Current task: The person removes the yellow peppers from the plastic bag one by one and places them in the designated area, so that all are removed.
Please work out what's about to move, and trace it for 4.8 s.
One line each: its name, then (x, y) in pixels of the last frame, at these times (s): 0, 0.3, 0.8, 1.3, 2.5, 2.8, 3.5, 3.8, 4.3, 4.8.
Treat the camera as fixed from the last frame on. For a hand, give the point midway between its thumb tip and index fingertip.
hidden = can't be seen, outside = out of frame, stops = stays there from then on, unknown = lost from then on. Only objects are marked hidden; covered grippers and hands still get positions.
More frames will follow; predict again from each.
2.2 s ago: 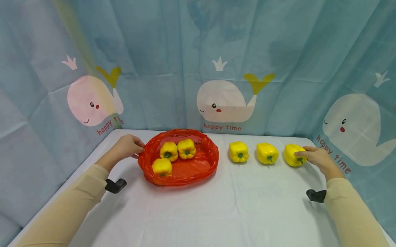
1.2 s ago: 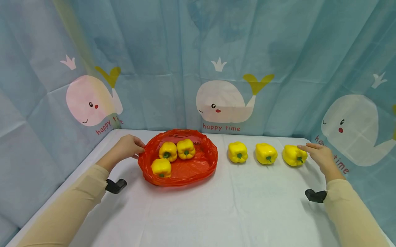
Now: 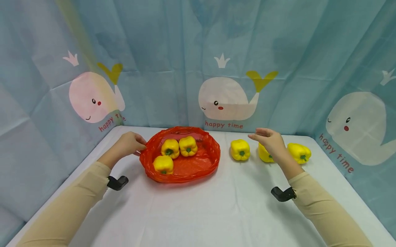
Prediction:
yellow bell pepper: (163, 165) (163, 165) (163, 165) (163, 165) (163, 165) (163, 165) (163, 165) (164, 165) (166, 165) (171, 162)
right hand: (250, 132) (238, 134) (213, 140) (194, 148) (167, 158) (164, 161) (165, 161) (166, 161) (168, 161) (173, 157)

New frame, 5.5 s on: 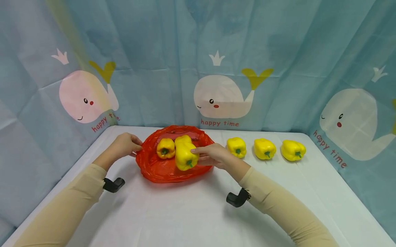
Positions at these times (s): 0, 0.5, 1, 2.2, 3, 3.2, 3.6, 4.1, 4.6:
yellow bell pepper: (186, 157) (208, 159) (223, 162) (240, 174) (243, 175) stops
right hand: (192, 150) (213, 155) (226, 159) (244, 171) (247, 173) (246, 173) (247, 173) (248, 168) (230, 149)

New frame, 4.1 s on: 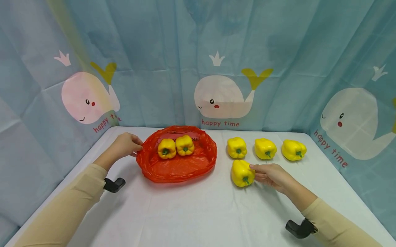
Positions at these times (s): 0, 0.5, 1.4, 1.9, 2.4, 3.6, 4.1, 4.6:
yellow bell pepper: (185, 145) (185, 145) (185, 145) (185, 145) (185, 145) (185, 143) (192, 142) (201, 140)
right hand: (248, 168) (231, 149) (191, 136) (183, 138) (181, 139) (182, 138) (189, 137) (197, 135)

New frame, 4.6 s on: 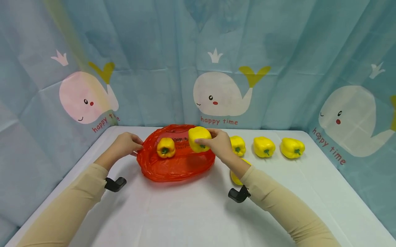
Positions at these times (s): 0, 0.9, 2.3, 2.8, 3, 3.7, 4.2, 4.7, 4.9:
yellow bell pepper: (200, 139) (224, 145) (257, 151) (269, 158) (272, 161) (274, 170) stops
right hand: (196, 134) (222, 139) (260, 147) (272, 154) (275, 158) (276, 166) stops

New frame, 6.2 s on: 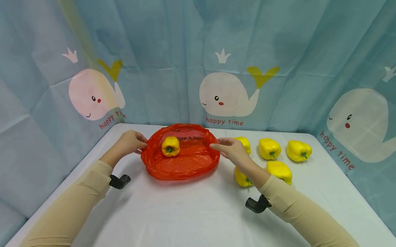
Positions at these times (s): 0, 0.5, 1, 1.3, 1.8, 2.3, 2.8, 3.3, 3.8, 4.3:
yellow bell pepper: (171, 146) (171, 146) (171, 146) (171, 146) (171, 146) (171, 146) (176, 146) (182, 144) (192, 143) (211, 143)
right hand: (211, 142) (188, 145) (178, 143) (180, 140) (176, 141) (176, 143) (182, 141) (186, 140) (196, 139) (214, 140)

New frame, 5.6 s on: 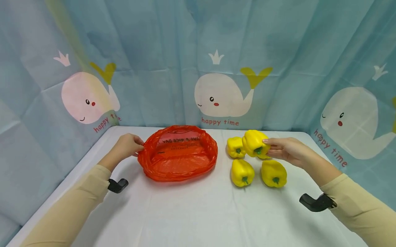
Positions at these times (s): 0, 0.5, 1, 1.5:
yellow bell pepper: (256, 143) (270, 147) (283, 150) hidden
right hand: (260, 142) (276, 145) (291, 149) unknown

